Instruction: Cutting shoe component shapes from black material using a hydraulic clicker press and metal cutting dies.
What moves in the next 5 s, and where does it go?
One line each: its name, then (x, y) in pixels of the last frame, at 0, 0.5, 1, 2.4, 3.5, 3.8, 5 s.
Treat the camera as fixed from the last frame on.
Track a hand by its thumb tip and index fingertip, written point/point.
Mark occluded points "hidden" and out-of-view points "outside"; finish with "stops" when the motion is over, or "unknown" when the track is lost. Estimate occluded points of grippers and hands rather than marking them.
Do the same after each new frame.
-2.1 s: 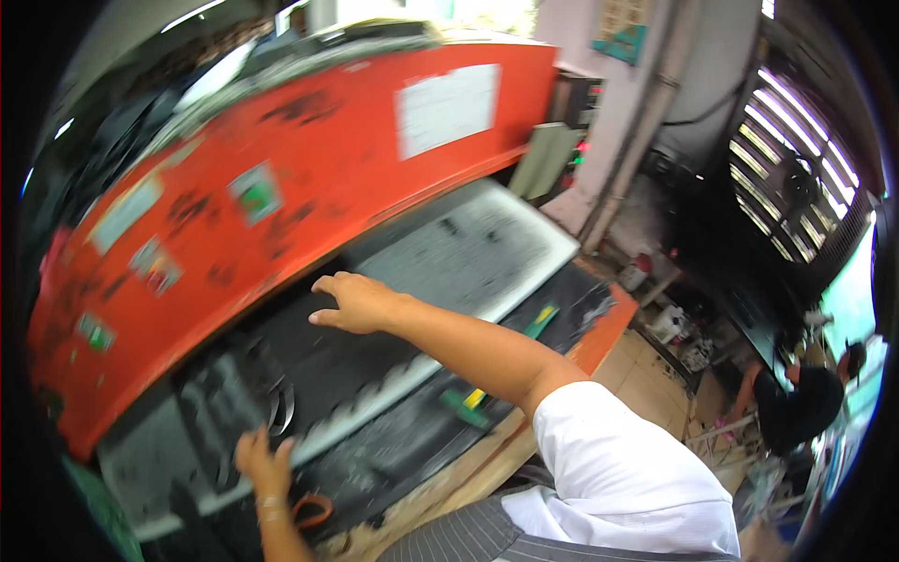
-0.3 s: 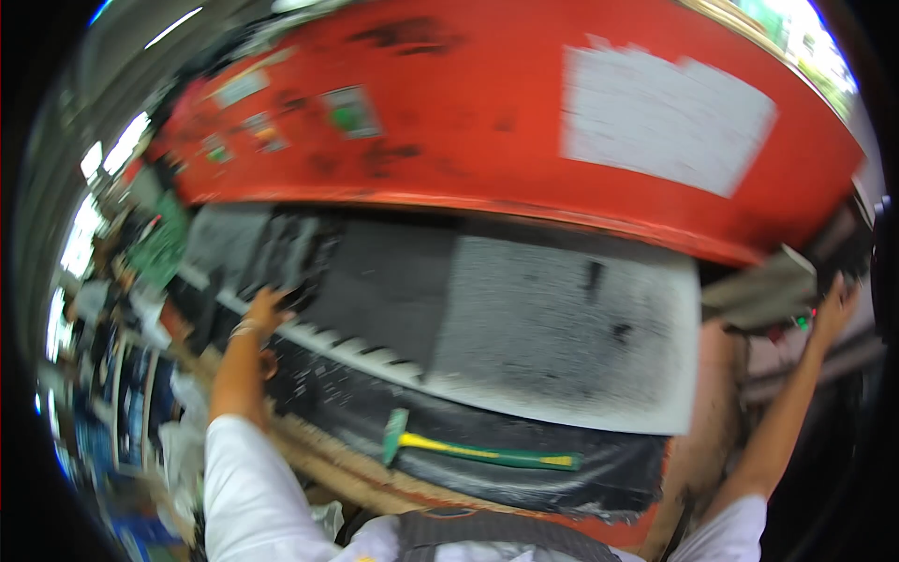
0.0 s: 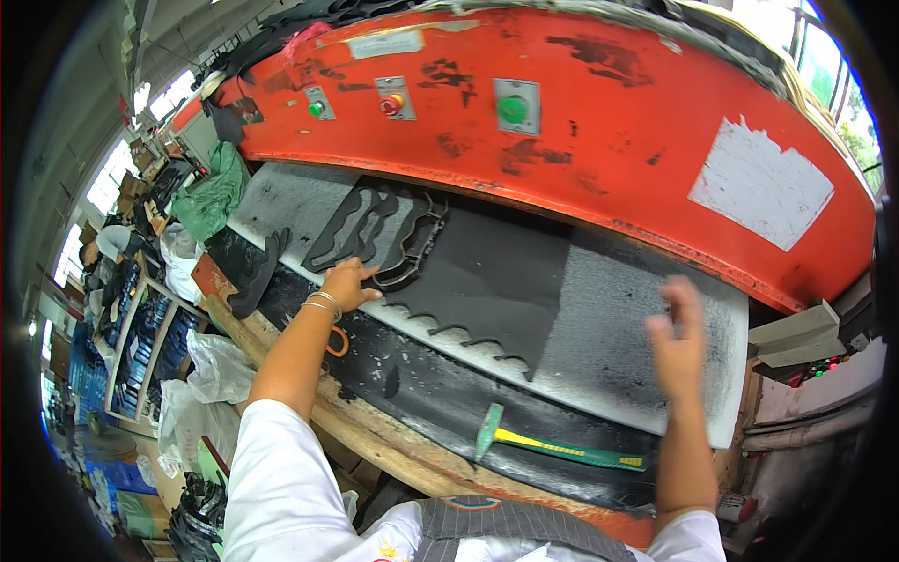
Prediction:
wavy metal cutting die: (414, 242) (434, 240) (433, 238) hidden (430, 225) (431, 223) (460, 220)
left hand: (378, 297)/(376, 269) (376, 282)/(380, 266) (377, 277)/(380, 264) (321, 355)/(331, 328) (387, 278)/(385, 236) (386, 285)/(385, 243) (403, 275)/(408, 251)
right hand: (653, 322)/(676, 283) (406, 288)/(423, 269) (404, 285)/(418, 269) (349, 364)/(371, 329) (403, 266)/(406, 259) (401, 273)/(404, 267) (428, 277)/(432, 267)

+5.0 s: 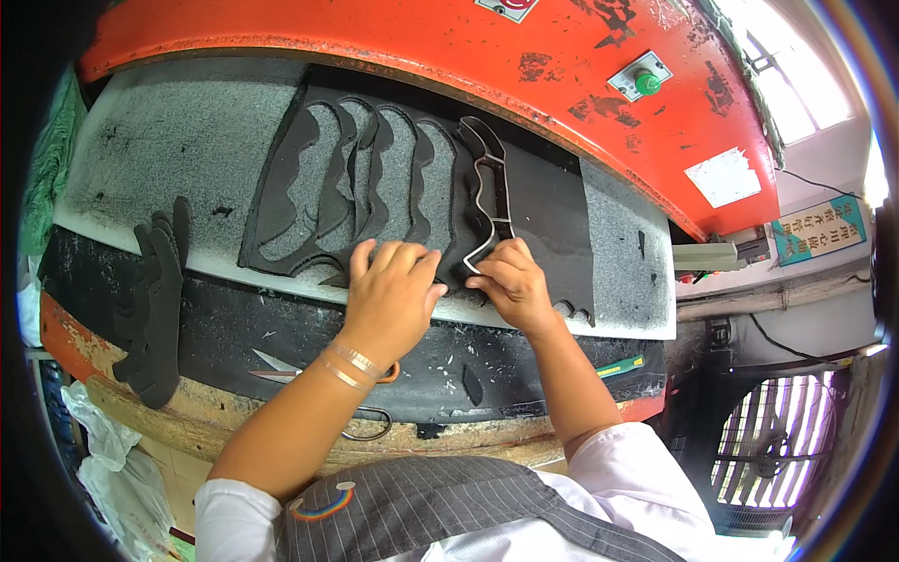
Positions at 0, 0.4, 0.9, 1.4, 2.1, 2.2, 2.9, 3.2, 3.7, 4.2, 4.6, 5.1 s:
wavy metal cutting die: (486, 194) (479, 200) (479, 208) (454, 228) (454, 228) (454, 228) (454, 228) (451, 238) (451, 224) (573, 304) (586, 398) (575, 275)
black wavy cut piece: hidden hidden hidden hidden hidden hidden hidden hidden hidden hidden (467, 348) (77, 320)
left hand: (437, 294)/(434, 255) (445, 285)/(441, 264) (442, 286)/(439, 268) (403, 258)/(392, 223) (409, 457)/(397, 425) (417, 465)/(411, 429) (422, 414)/(410, 383) (408, 358)/(409, 313) (404, 357)/(407, 309) (507, 415)/(488, 327) (374, 339)/(417, 358) (68, 346)/(76, 330)
right hand: (469, 285)/(478, 272) (465, 291)/(493, 227) (462, 300)/(487, 270) (518, 252)/(558, 210) (440, 441)/(446, 400) (436, 459)/(439, 419) (448, 376)/(450, 351) (429, 315)/(433, 304) (443, 305)/(453, 291) (597, 380)/(597, 368) (669, 403)/(653, 387) (547, 349)/(559, 344)

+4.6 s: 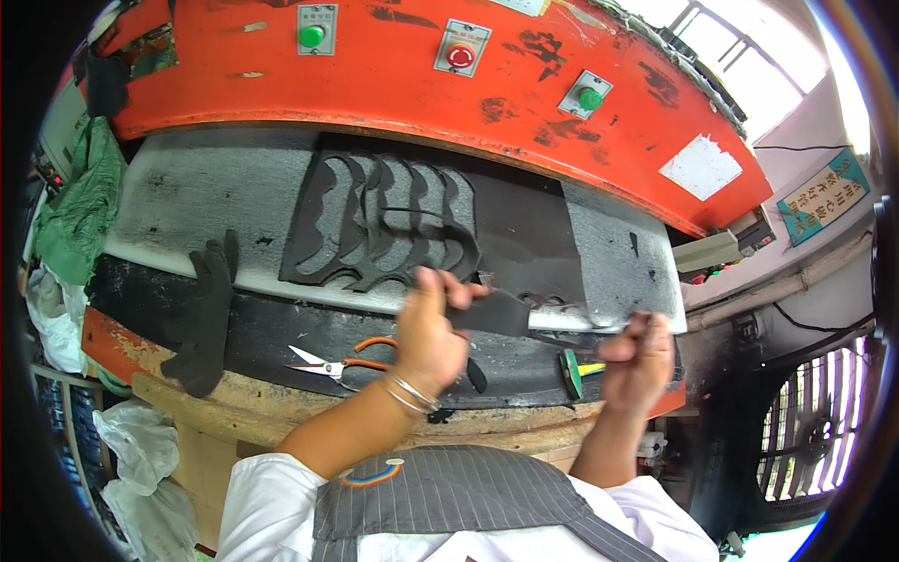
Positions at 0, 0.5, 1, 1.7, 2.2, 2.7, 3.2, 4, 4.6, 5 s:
wavy metal cutting die: (590, 334) (565, 235) (520, 218) (536, 217) (536, 217) (515, 222) (509, 226) (514, 273) stops
black wavy cut piece: (492, 312) (147, 298) (176, 308) (230, 325) (230, 325) (230, 325) (230, 325) hidden hidden hidden
black wavy cut piece: (442, 232) (442, 232) (442, 232) (590, 203) (514, 281) (282, 317) stops
left hand: (412, 269)/(444, 285) (140, 306)/(151, 296) (278, 266)/(262, 251) (454, 267)/(450, 241) (494, 305)/(477, 292) (457, 287)/(450, 270) (484, 290)/(482, 273) (259, 108)/(253, 137) (469, 417)/(463, 398) (487, 398)/(477, 373)
right hand: (665, 329)/(647, 317) (556, 303)/(563, 294) (512, 272)/(522, 262) (576, 204)/(578, 209) (515, 285)/(509, 264) (503, 294)/(522, 270) (492, 299)/(512, 276) (598, 201)/(609, 205) (503, 412)/(512, 386) (523, 368)/(521, 349)

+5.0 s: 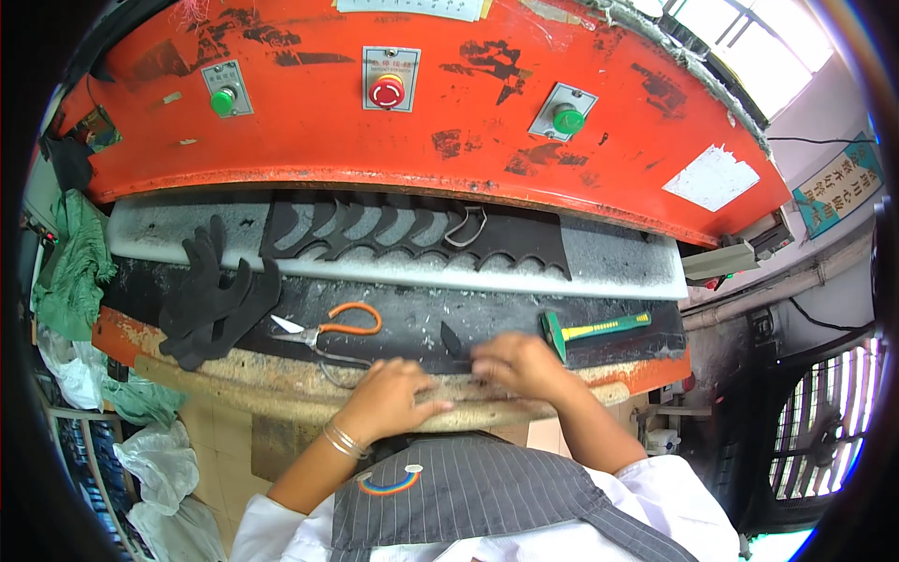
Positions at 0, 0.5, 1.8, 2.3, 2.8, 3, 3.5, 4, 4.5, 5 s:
wavy metal cutting die: (466, 225) (462, 216) (496, 211) (494, 226) hidden hidden hidden (501, 220) (504, 222) (543, 205)
left hand: (442, 399)/(434, 375) (449, 305)/(437, 273) (477, 276)/(473, 266) (465, 271)/(460, 255) (223, 135)/(225, 157) (363, 292)/(357, 296) (471, 393)/(453, 371) (486, 337)/(472, 318) (483, 323)/(476, 292) (485, 320)/(474, 286)
right hand: (478, 369)/(477, 351) (453, 283)/(464, 276) (491, 285)/(507, 255) (489, 281)/(504, 245) (543, 162)/(553, 163) (488, 304)/(497, 290) (494, 386)/(496, 361) (500, 285)/(500, 268) (497, 276)/(502, 272) (574, 250)/(573, 251)

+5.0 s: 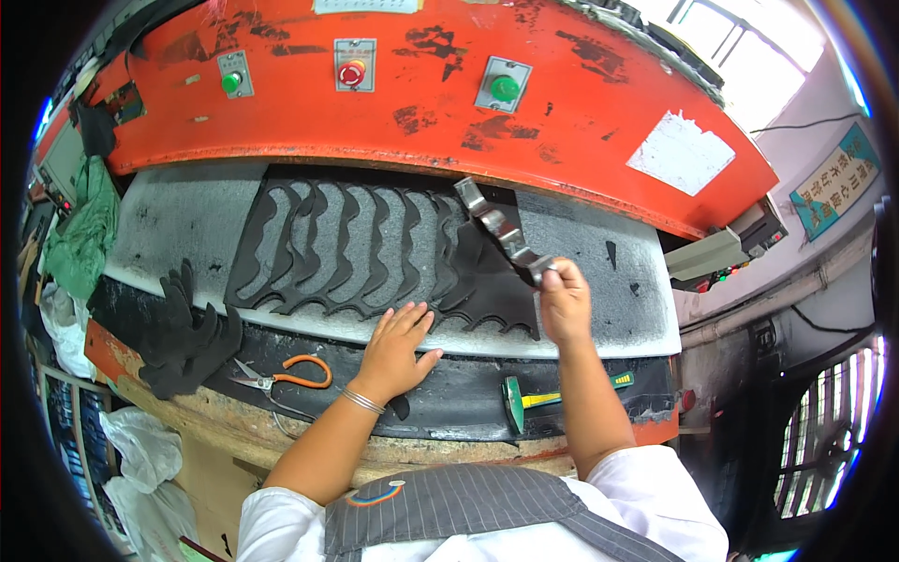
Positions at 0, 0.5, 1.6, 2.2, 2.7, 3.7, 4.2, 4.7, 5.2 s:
wavy metal cutting die: (503, 232) (574, 278) (582, 287) (482, 349) (465, 360) (488, 254) (487, 257) (478, 285) (478, 285)
black wavy cut piece: (461, 267) (447, 246) (400, 315) (466, 352) (365, 367) (212, 311) stops
left hand: (437, 354)/(428, 317) (460, 242)/(455, 238) (434, 309)/(428, 300) (496, 351)/(483, 334) (375, 366)/(367, 358) (466, 320)/(463, 304) (466, 316)/(464, 306) (304, 213)/(302, 210) (279, 273)/(273, 286)
right hand: (537, 283)/(537, 284) (562, 346)/(570, 346) (557, 297)/(593, 266) (482, 426)/(480, 377) (458, 412)/(449, 401) (483, 327)/(495, 270) (481, 329)/(494, 269) (486, 282)/(532, 221) (429, 335)/(441, 318)

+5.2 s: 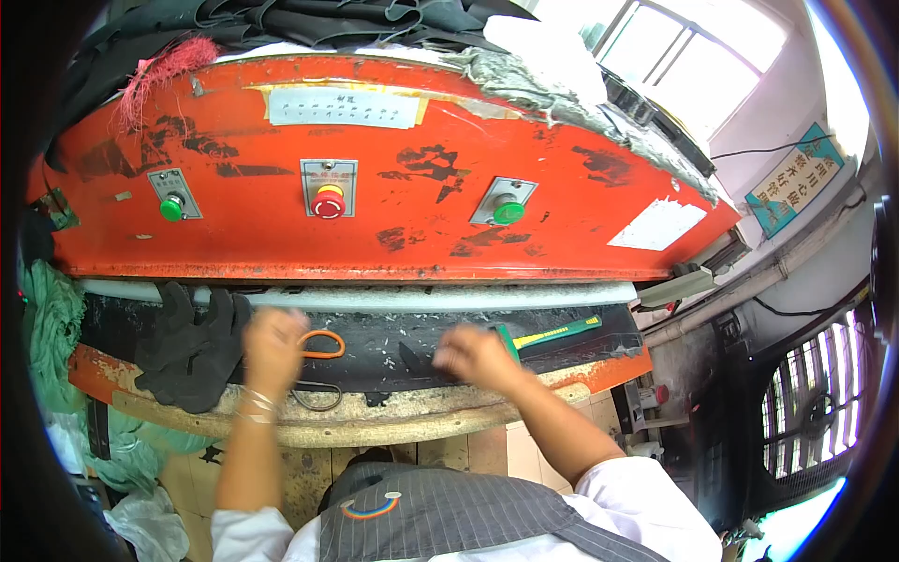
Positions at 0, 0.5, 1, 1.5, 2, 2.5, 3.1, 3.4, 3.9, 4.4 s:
wavy metal cutting die: (477, 310) (477, 310) (477, 310) (484, 261) (564, 247) (571, 292) (563, 294) stops
black wavy cut piece: hidden hidden hidden hidden (521, 251) (506, 265) (476, 248) (451, 238) (405, 319) (405, 319)
left hand: (298, 325)/(291, 337) (421, 416)/(413, 414) (439, 327)/(438, 306) (439, 328)/(426, 294) (445, 334)/(445, 313) (477, 281)/(463, 274) (475, 279)/(474, 280) (458, 258)/(459, 266) (486, 316)/(480, 304) (474, 328)/(471, 320)
right hand: (441, 360)/(448, 343) (451, 424)/(451, 401) (461, 300)/(462, 286) (463, 329)/(469, 320) (608, 276)/(601, 271) (565, 348)/(570, 338) (476, 286)/(474, 262) (479, 284)/(474, 260) (569, 312)/(573, 307) (567, 316)/(566, 303)

